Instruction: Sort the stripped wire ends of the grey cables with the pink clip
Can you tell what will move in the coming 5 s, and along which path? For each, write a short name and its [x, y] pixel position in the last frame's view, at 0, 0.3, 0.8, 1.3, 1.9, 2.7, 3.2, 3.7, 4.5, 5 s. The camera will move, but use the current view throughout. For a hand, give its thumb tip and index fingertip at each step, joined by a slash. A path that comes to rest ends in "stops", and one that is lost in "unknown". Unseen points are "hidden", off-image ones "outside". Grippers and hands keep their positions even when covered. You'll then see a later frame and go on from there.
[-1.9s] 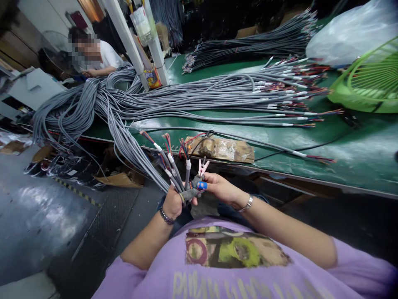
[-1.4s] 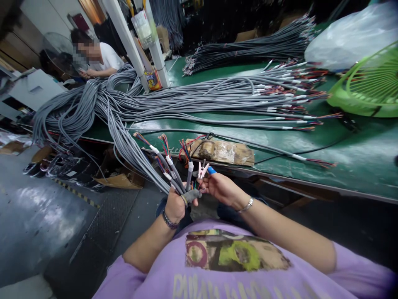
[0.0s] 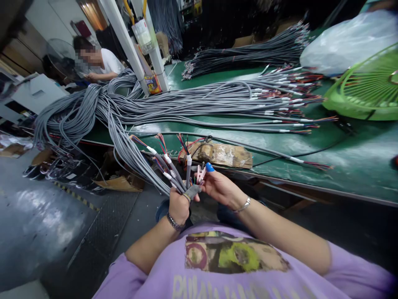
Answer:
bunch of grey cables with stripped ends: [176, 176] [178, 176] [176, 180] [181, 183] [181, 183] [173, 183] [174, 182] [178, 184] [176, 177] [178, 181]
left hand: [198, 183]/[199, 195] [202, 183]/[200, 194] [198, 193]/[197, 204] [202, 199]/[200, 206] [202, 201]/[200, 205] [193, 192]/[194, 198] [193, 192]/[193, 198] [197, 195]/[195, 202] [198, 189]/[197, 196] [199, 193]/[199, 200]
right hand: [205, 163]/[198, 172] [205, 163]/[195, 172] [202, 181]/[199, 187] [200, 188]/[201, 191] [197, 187]/[201, 192] [199, 193]/[204, 196] [195, 193]/[199, 193] [192, 189]/[198, 193] [204, 169]/[197, 178] [198, 187]/[198, 187]

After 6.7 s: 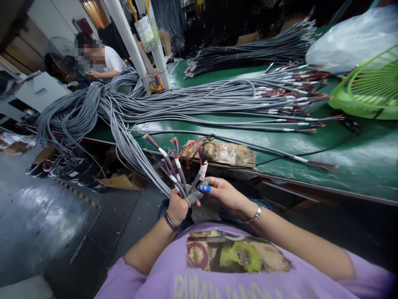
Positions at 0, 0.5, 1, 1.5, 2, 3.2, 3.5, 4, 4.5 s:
bunch of grey cables with stripped ends: [180, 179] [176, 179] [173, 180] [178, 174] [182, 175] [180, 176] [180, 177] [177, 181] [188, 181]
left hand: [200, 192]/[198, 200] [197, 189]/[198, 195] [194, 187]/[194, 191] [202, 183]/[201, 191] [204, 184]/[202, 193] [200, 184]/[202, 191] [202, 185]/[203, 194] [199, 189]/[200, 196] [209, 197]/[205, 204]
right hand: [200, 188]/[203, 191] [203, 184]/[203, 186] [205, 179]/[205, 184] [209, 164]/[206, 176] [211, 159]/[198, 172] [211, 161]/[199, 173] [211, 160]/[199, 168] [212, 169]/[202, 178] [201, 192]/[201, 194]

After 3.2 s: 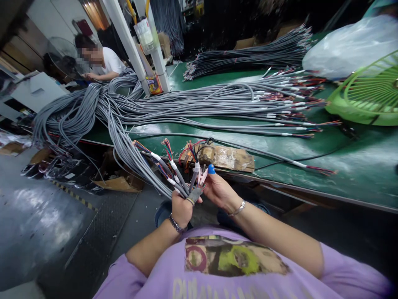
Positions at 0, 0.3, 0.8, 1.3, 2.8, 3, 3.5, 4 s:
bunch of grey cables with stripped ends: [178, 180] [179, 181] [176, 185] [187, 185] [176, 182] [176, 182] [179, 184] [172, 183]
left hand: [199, 188]/[200, 196] [200, 190]/[201, 199] [197, 194]/[198, 200] [207, 202]/[204, 209] [197, 194]/[197, 201] [196, 193]/[197, 201] [198, 195]/[198, 203] [196, 193]/[196, 199]
right hand: [209, 165]/[198, 177] [209, 164]/[198, 172] [211, 173]/[200, 182] [199, 197]/[199, 199] [195, 188]/[197, 193] [196, 187]/[200, 193] [193, 188]/[198, 193] [209, 173]/[201, 181]

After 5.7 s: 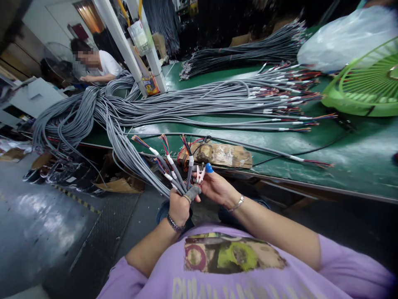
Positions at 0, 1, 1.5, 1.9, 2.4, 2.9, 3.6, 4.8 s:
bunch of grey cables with stripped ends: [176, 177] [172, 179] [177, 179] [172, 181] [172, 188] [172, 198] [174, 188] [187, 188]
left hand: [198, 186]/[200, 195] [195, 184]/[196, 194] [197, 186]/[196, 192] [194, 188]/[195, 195] [193, 201]/[191, 194] [194, 215]/[194, 207] [199, 201]/[199, 195] [208, 205]/[203, 208]
right hand: [205, 164]/[196, 173] [207, 163]/[198, 173] [204, 161]/[197, 170] [211, 163]/[201, 171] [205, 194]/[202, 196] [202, 206]/[195, 209] [191, 217]/[195, 220] [202, 198]/[206, 199]

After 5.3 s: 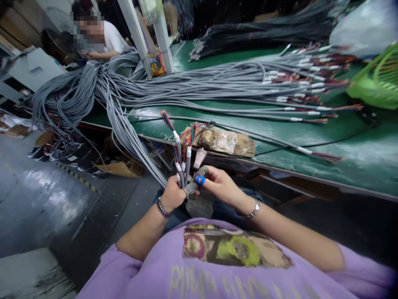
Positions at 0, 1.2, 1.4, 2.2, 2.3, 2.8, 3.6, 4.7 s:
bunch of grey cables with stripped ends: [182, 171] [181, 167] [182, 170] [182, 168] [179, 169] [169, 170] [171, 170] [168, 169]
left hand: [201, 185]/[196, 189] [202, 184]/[198, 189] [203, 184]/[200, 191] [202, 183]/[198, 193] [200, 182]/[197, 192] [191, 180]/[189, 188] stops
right hand: [194, 180]/[199, 181] [201, 182]/[199, 181] [201, 179]/[199, 181] [198, 178]/[198, 181] [197, 177]/[199, 181] [200, 183]/[199, 185] [202, 181]/[197, 178] [194, 176]/[197, 181]

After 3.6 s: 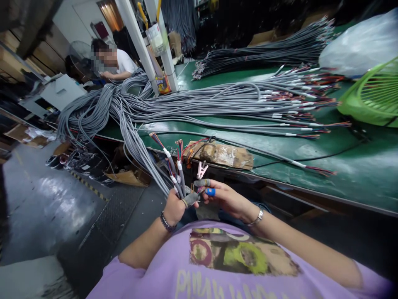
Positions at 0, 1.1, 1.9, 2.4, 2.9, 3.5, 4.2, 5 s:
bunch of grey cables with stripped ends: [177, 180] [174, 178] [182, 170] [186, 172] [180, 173] [183, 173] [186, 178] [175, 177]
left hand: [198, 193]/[196, 202] [197, 192]/[196, 199] [204, 184]/[201, 191] [205, 186]/[202, 193] [202, 187]/[199, 196] [202, 184]/[200, 193] [205, 194]/[200, 203] [197, 187]/[195, 193]
right hand: [205, 191]/[200, 188] [198, 186]/[201, 190] [209, 163]/[201, 174] [207, 159]/[199, 168] [205, 164]/[198, 169] [206, 161]/[198, 168] [199, 189]/[202, 191] [199, 184]/[202, 188]

